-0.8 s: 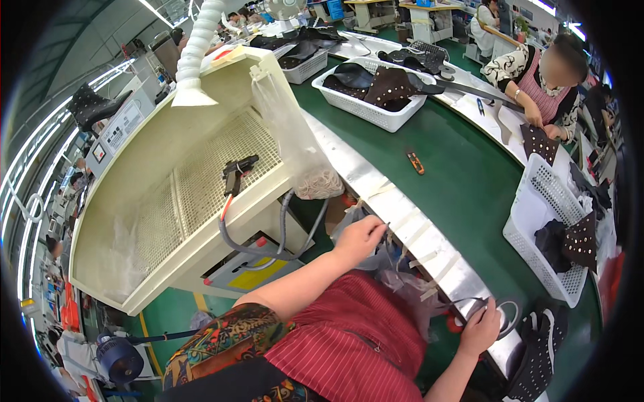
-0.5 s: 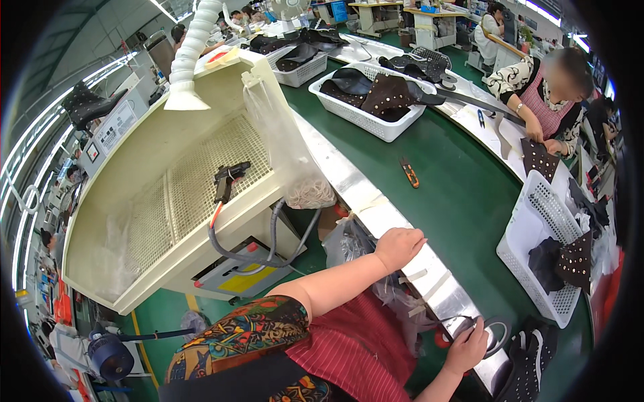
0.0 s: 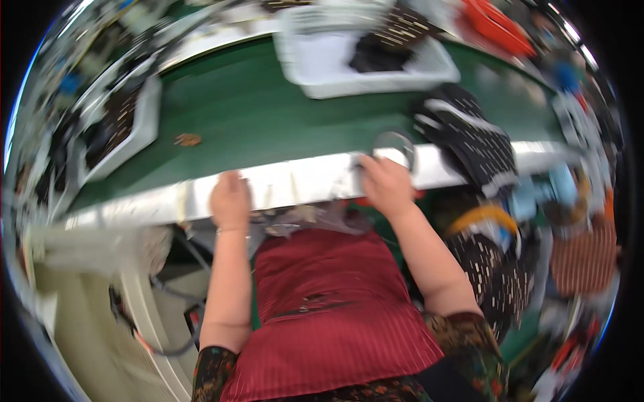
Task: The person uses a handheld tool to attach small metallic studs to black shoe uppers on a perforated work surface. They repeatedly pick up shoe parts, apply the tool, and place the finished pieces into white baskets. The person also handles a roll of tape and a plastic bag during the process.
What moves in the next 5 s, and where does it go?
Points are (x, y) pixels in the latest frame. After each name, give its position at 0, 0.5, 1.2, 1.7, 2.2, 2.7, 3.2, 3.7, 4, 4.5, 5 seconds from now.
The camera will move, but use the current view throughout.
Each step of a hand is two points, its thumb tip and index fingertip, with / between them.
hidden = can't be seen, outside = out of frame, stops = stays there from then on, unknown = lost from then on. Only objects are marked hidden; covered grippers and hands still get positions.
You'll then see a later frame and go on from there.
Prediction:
roll of black tape: (392, 153) (396, 155) (398, 168) (457, 158) (507, 179) (539, 164) (483, 146) (491, 151) stops
left hand: (237, 175)/(236, 177) (243, 169)/(240, 175) (243, 165)/(239, 171) (221, 160)/(219, 163) (118, 268)/(122, 264) (133, 289)/(138, 287) (226, 268)/(228, 273) (313, 284)/(310, 280) (299, 291)/(297, 286) (254, 276)/(259, 273) (222, 264)/(229, 262)
right hand: (369, 172)/(365, 161) (370, 174)/(367, 158) (398, 166)/(398, 146) (468, 149)/(468, 131) (524, 173)/(518, 158) (538, 154)/(542, 142) (479, 146)/(485, 126) (325, 289)/(317, 275) (356, 259)/(355, 257) (348, 238)/(350, 237) (332, 248)/(337, 244)

